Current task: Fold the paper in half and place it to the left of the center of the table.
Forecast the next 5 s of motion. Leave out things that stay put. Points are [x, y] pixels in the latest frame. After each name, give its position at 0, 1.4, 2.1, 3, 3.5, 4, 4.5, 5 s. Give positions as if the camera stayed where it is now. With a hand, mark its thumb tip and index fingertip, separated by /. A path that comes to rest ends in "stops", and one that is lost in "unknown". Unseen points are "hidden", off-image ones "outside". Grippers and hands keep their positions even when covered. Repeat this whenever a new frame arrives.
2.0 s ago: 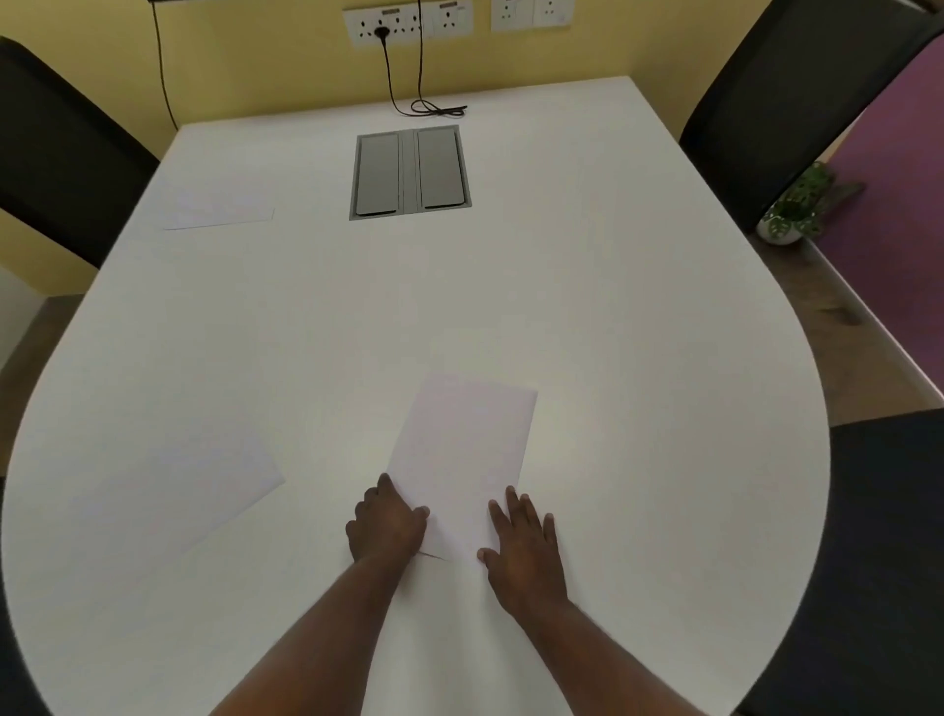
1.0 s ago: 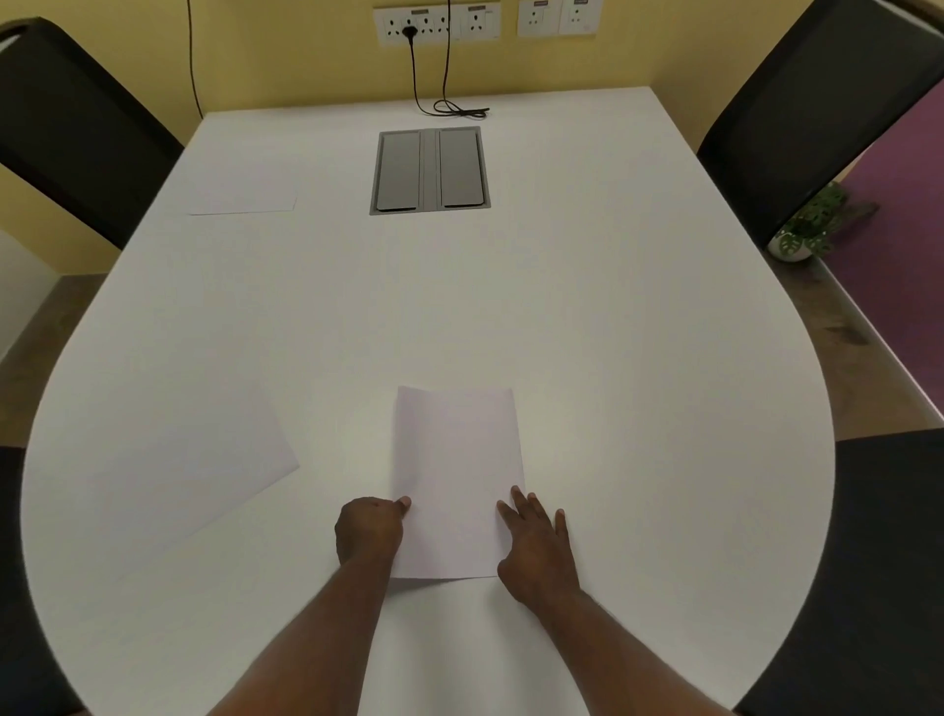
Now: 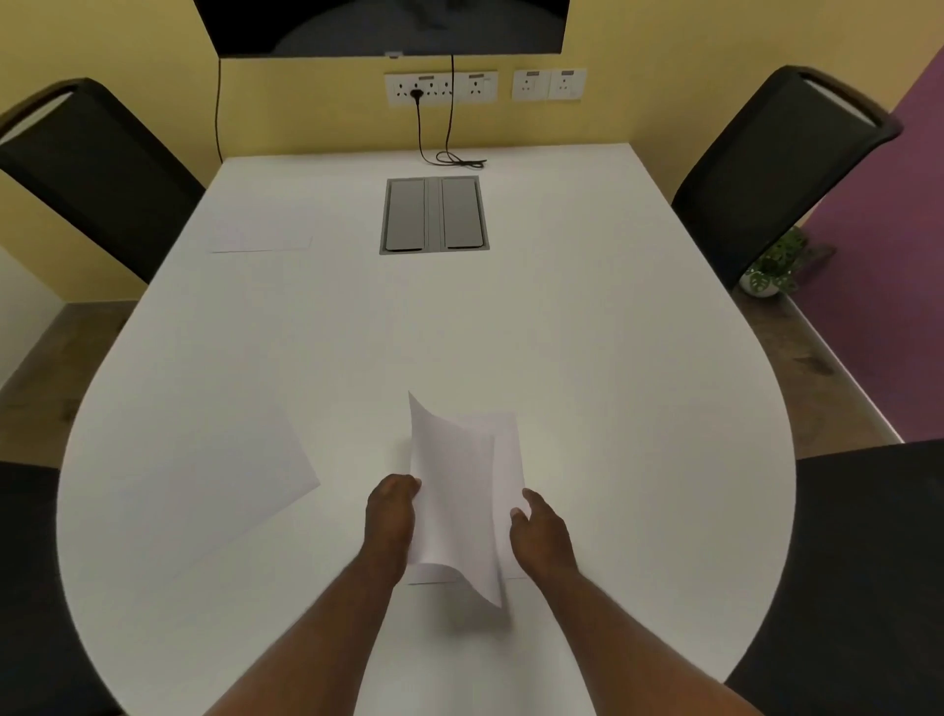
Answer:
white paper sheet: [454, 499] [723, 473] [751, 469] [681, 482] [678, 490] stops
left hand: [414, 487]/[419, 496] [642, 525]/[656, 541] [718, 554]/[721, 565] [680, 538]/[683, 547] [680, 541]/[673, 557] [688, 537]/[635, 503] [686, 528]/[635, 492] [704, 528]/[641, 495]
right hand: [517, 512]/[524, 495] [777, 445]/[765, 436] [789, 416]/[781, 426] [696, 445]/[699, 446] [695, 449]/[690, 444] [689, 472]/[659, 443] [688, 460]/[659, 437] [704, 446]/[675, 422]

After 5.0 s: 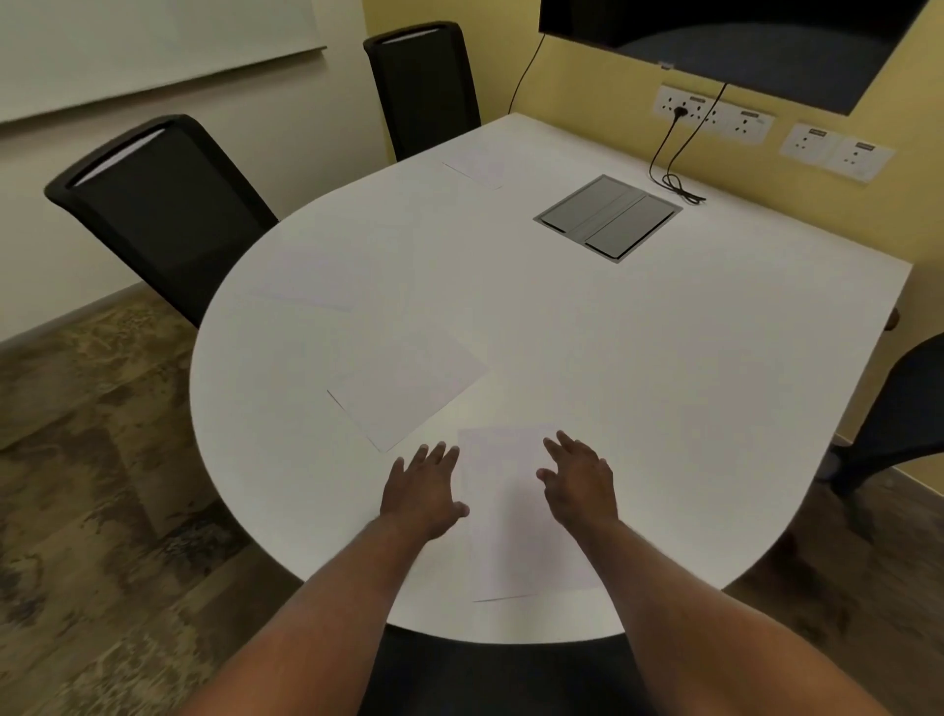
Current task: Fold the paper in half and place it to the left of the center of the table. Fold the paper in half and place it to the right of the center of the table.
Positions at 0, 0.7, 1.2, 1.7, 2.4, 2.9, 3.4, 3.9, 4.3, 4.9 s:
white paper sheet: [407, 384] [407, 384] [407, 384] [407, 384] [407, 384] [400, 383] [398, 352] [401, 306] [461, 309] [660, 389]
left hand: [467, 499]/[452, 439] [325, 457]/[318, 401] [274, 400]/[276, 384] [319, 373]/[314, 354] [365, 375]/[351, 353] [375, 369]/[367, 370] [373, 331]/[368, 328] [367, 277]/[359, 275] [374, 304]/[398, 292] [563, 362]/[586, 361]
right hand: [547, 470]/[549, 439] [458, 446]/[479, 413] [386, 431]/[423, 412] [383, 406]/[414, 398] [399, 398]/[437, 397] [389, 392]/[427, 392] [413, 370]/[440, 389] [445, 339]/[436, 360] [478, 348]/[502, 347] [783, 453]/[789, 435]

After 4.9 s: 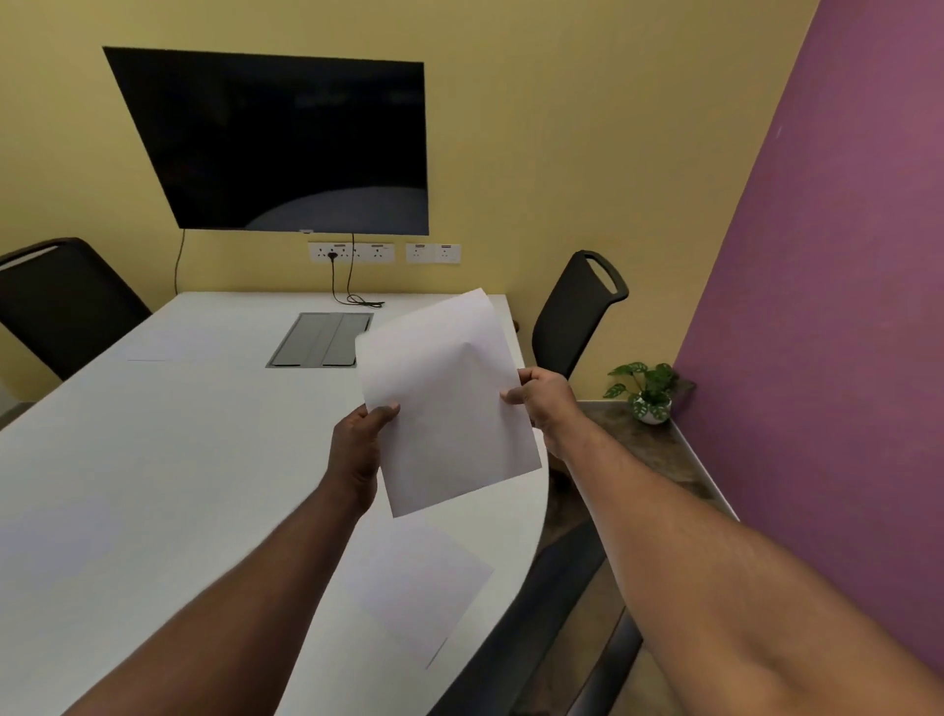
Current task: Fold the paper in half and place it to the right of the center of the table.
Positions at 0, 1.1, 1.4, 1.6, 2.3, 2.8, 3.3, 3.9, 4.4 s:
white paper sheet: [447, 403] [525, 347] [545, 336] [563, 316] [524, 270] [505, 295] [491, 334] [479, 351] [478, 352]
left hand: [400, 410]/[409, 405] [506, 346]/[513, 350] [530, 336]/[533, 342] [548, 318]/[552, 323] [513, 277]/[523, 281] [499, 300]/[507, 305] [487, 342]/[468, 347] [491, 360]/[469, 364] [496, 365]/[472, 363]
right hand: [507, 392]/[504, 384] [562, 324]/[560, 328] [577, 310]/[576, 314] [587, 291]/[585, 296] [529, 248]/[530, 251] [496, 279]/[494, 281] [486, 320]/[481, 320] [480, 336]/[469, 335] [483, 344]/[471, 343]

